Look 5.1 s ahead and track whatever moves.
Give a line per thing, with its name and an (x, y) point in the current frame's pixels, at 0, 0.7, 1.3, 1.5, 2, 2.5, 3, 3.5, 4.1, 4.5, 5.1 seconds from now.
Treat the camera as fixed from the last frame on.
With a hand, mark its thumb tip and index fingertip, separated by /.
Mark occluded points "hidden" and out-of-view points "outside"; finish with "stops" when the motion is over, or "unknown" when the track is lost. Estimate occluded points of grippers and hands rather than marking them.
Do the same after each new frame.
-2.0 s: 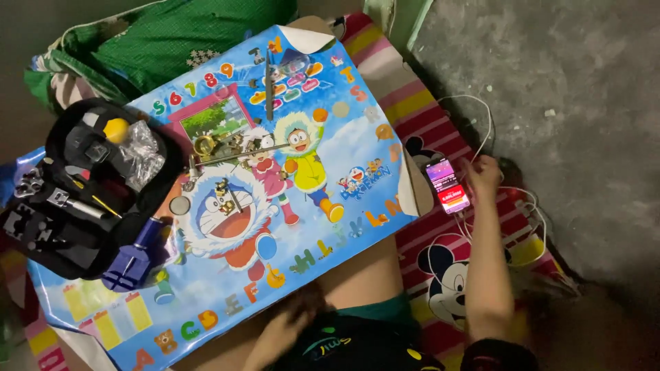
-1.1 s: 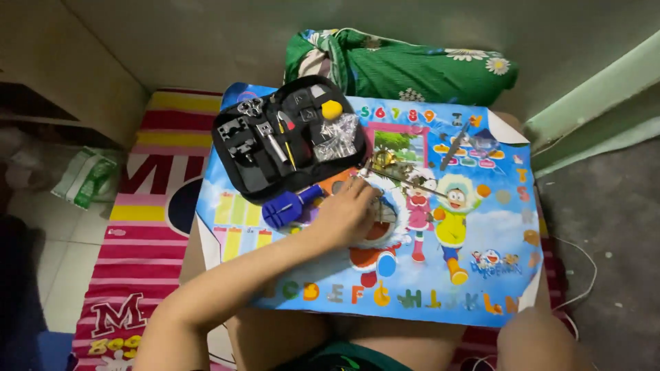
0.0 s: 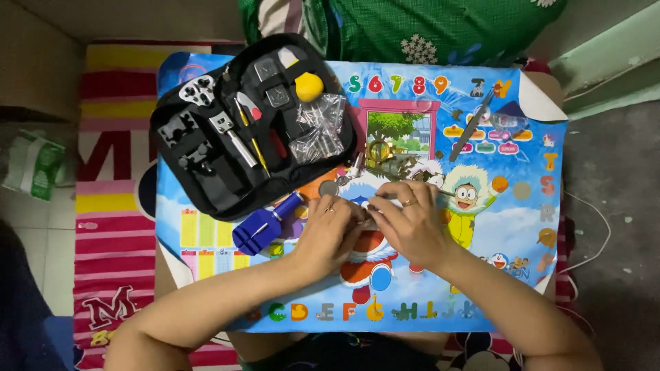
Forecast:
metal watch band piece: (366, 209) (370, 214) (369, 213) (370, 210) (363, 209) (353, 212) (360, 228) (371, 254) (369, 236) (352, 201) (356, 208)
left hand: (363, 226)/(359, 222) (367, 213)/(367, 199) (366, 218)/(370, 208) (367, 216)/(371, 208) (368, 222)/(377, 213) (366, 220)/(370, 216) (370, 227)/(372, 216) (374, 259)/(377, 258) (370, 231)/(376, 226) (359, 199)/(362, 191) (362, 208)/(366, 199)
right hand: (372, 207)/(368, 199) (384, 217)/(376, 213) (385, 224)/(380, 224) (387, 215)/(375, 212) (380, 222)/(376, 208) (390, 200)/(384, 198) (390, 204)/(384, 203) (379, 206)/(376, 204) (380, 246)/(374, 241) (425, 250)/(417, 248) (385, 251)/(384, 246)

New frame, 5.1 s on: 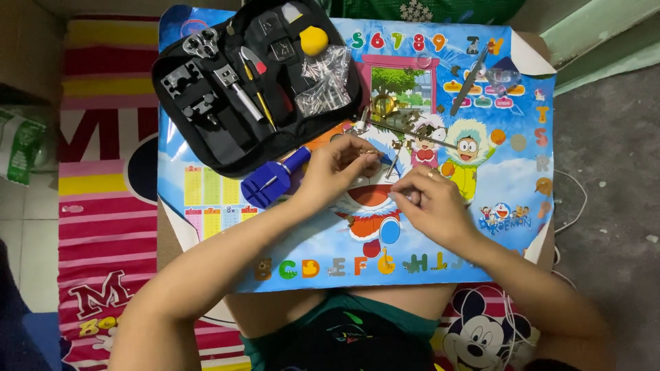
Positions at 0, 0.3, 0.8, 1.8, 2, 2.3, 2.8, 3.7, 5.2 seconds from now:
metal watch band piece: (368, 154) (371, 157) (378, 162) (378, 169) stops
left hand: (372, 157)/(375, 150) (375, 160)/(379, 154) (376, 167)/(380, 158) (377, 171)/(377, 164) (375, 173)/(375, 169) stops
right hand: (395, 198)/(394, 194) (391, 197)/(386, 196) (400, 155)/(392, 154) (388, 164)/(383, 165) (389, 163)/(385, 163) (389, 161)/(383, 165) (386, 163)/(382, 168) (384, 167)/(380, 169) (385, 172)/(384, 160)

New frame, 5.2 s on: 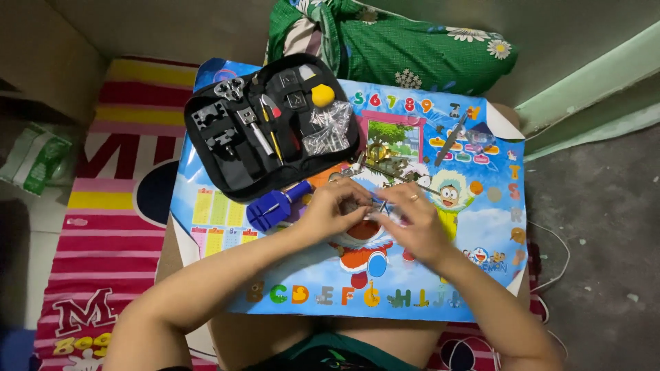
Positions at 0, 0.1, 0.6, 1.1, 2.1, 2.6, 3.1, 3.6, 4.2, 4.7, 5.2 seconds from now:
small metal watchmaker's hammer: (400, 180) (400, 180) (399, 178) (403, 197) (405, 213) (416, 214) (446, 171) (434, 185) (415, 194) stops
metal watch band piece: (369, 205) (366, 208) (362, 205) (359, 203) (365, 202) (362, 200) (374, 215) (368, 206) (355, 191) (357, 192) (363, 199)
left hand: (368, 212)/(365, 206) (367, 213)/(364, 208) (363, 213)/(361, 207) (361, 211)/(361, 204) (357, 208)/(356, 204) (359, 205)/(358, 201) (376, 215)/(375, 211) (367, 206)/(355, 208) (360, 195)/(353, 184) (360, 197)/(361, 191) (361, 200)/(366, 189)
right hand: (376, 207)/(375, 195) (398, 195)/(394, 188) (417, 182)/(411, 180) (426, 214)/(419, 208) (428, 223)/(424, 215) (436, 221)/(434, 215) (462, 191)/(458, 191) (451, 194)/(449, 191) (349, 246)/(347, 241) (343, 251)/(340, 251) (367, 220)/(361, 216)

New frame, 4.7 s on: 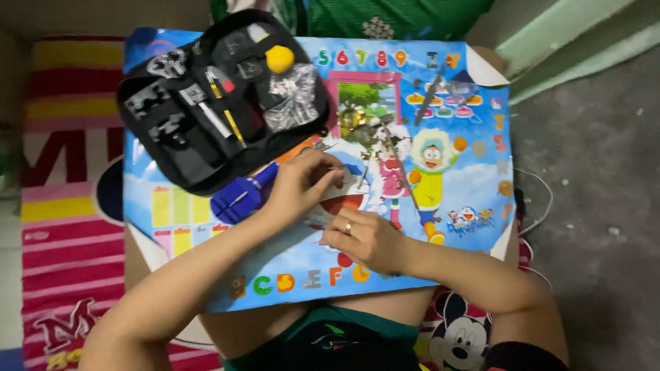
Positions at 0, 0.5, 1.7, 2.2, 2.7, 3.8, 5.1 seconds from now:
metal watch band piece: (338, 170) (346, 177) (342, 180) (341, 181) (348, 187) stops
left hand: (342, 176)/(343, 170) (344, 179)/(348, 166) (342, 189)/(345, 170) (339, 188)/(347, 151) (343, 193)/(354, 169) (343, 199)/(350, 176) (341, 199)/(350, 173)
right hand: (328, 238)/(325, 237) (352, 201)/(345, 197) (348, 187)/(346, 176) (350, 187)/(346, 180) (413, 184)/(413, 178) (418, 219)/(414, 219) (360, 188)/(355, 187)

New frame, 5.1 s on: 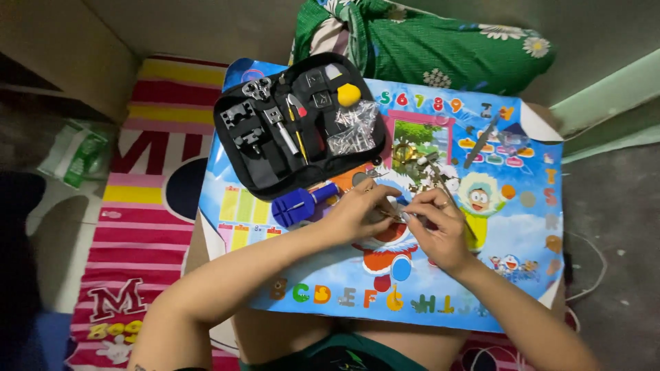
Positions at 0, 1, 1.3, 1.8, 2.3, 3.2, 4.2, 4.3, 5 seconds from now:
small metal watchmaker's hammer: (441, 183) (441, 183) (441, 183) (441, 183) (441, 183) (441, 183) (423, 207) (424, 206) (458, 197)
left hand: (387, 222)/(398, 198) (392, 220)/(402, 196) (389, 221)/(400, 197) (390, 222)/(398, 192) (391, 225)/(396, 197) (381, 212)/(387, 190) stops
right hand: (407, 212)/(402, 211) (406, 212)/(398, 214) (407, 211)/(400, 213) (403, 215)/(395, 207) (395, 221)/(393, 214) (438, 195)/(444, 182) (430, 206)/(422, 205) (431, 206)/(424, 204) (452, 188)/(448, 189)

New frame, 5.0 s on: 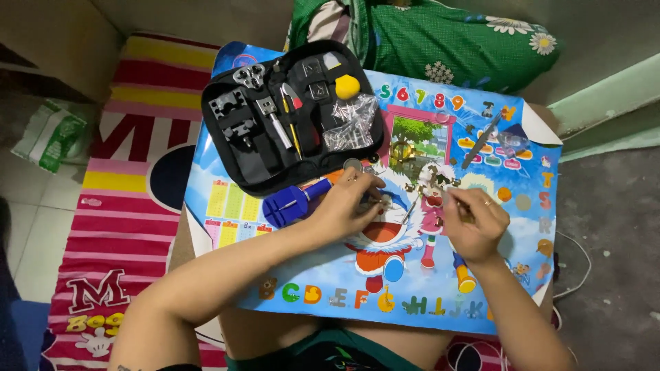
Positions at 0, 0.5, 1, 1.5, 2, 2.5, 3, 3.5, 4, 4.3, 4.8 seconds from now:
small metal watchmaker's hammer: (456, 198) (458, 175) (450, 175) (461, 186) stops
metal watch band piece: (381, 201) (374, 189) (375, 190) (379, 195) (384, 198) (391, 205) (393, 203) (388, 210) (390, 210) (388, 210) (383, 210)
left hand: (375, 206)/(382, 186) (368, 194)/(381, 174) (373, 197)/(383, 185) (381, 199)/(387, 186) (381, 202)/(383, 196) (380, 204)/(387, 200) (380, 208)/(385, 203) (385, 213)/(387, 208) stops
right hand: (451, 189)/(447, 189) (467, 178)/(463, 174) (461, 180)/(456, 178) (416, 191)/(412, 181) (405, 197)/(408, 189) (406, 204)/(403, 203) (402, 209)/(400, 203) (399, 209)/(399, 213) (405, 209)/(400, 212) (402, 209)/(397, 211) (417, 195)/(413, 197)

